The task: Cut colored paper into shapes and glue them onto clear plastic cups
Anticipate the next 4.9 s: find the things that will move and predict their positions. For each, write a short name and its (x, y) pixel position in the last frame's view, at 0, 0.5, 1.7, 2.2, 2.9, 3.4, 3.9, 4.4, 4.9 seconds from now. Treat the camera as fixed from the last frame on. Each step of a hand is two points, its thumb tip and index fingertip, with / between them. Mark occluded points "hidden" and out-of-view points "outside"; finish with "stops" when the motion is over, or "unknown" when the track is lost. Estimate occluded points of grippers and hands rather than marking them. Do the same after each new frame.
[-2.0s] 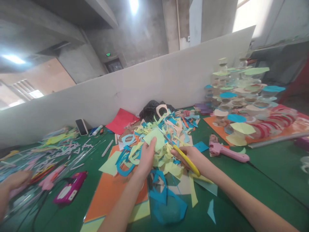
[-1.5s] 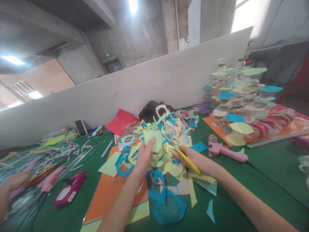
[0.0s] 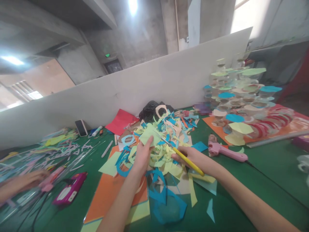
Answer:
right hand: (169, 157)/(182, 161) (168, 156)/(184, 160) (168, 158)/(179, 161) (169, 155)/(183, 160) (167, 155)/(179, 161) (169, 156)/(179, 160) (168, 155)/(182, 161) (169, 154)/(178, 157) (176, 158)/(177, 152)

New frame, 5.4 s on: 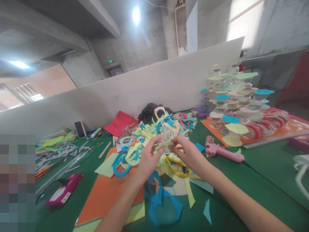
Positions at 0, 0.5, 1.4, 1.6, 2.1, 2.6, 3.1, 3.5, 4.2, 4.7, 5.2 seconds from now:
light green paper piece with clear plastic cup attached: (163, 142) (165, 144) (165, 145) (165, 146) (164, 147) (164, 147) (164, 142) (163, 144) (165, 147) (164, 173) (170, 190)
left hand: (164, 146)/(162, 136) (163, 153)/(164, 142) (164, 155)/(166, 141) (163, 155)/(166, 142) (163, 154)/(165, 143) (163, 153)/(166, 142) (161, 146)/(157, 138) (162, 144)/(158, 139) (165, 151)/(164, 139) (157, 176)/(162, 163) (149, 198)/(169, 187)
right hand: (170, 147)/(171, 148) (175, 144)/(172, 146) (169, 153)/(169, 150) (170, 152)/(171, 153) (169, 153)/(168, 145) (170, 150)/(168, 150) (178, 138)/(179, 141) (168, 148)/(174, 151) (169, 149)/(179, 156) (175, 169)/(177, 175) (191, 185)/(180, 186)

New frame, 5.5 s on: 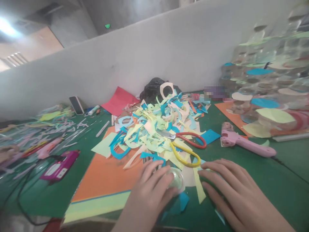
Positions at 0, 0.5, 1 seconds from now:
left hand: (173, 187)/(174, 181) (171, 182)/(173, 173) (169, 181)/(172, 172)
right hand: (212, 188)/(198, 182) (215, 191)/(207, 181) (213, 178)/(205, 171)

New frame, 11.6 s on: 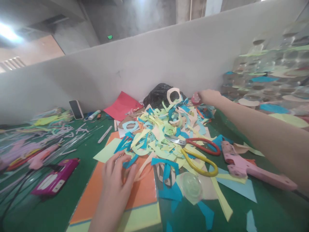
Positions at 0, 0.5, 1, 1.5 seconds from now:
clear plastic cup with pink rim marks: hidden (178, 104) (184, 138) (190, 178)

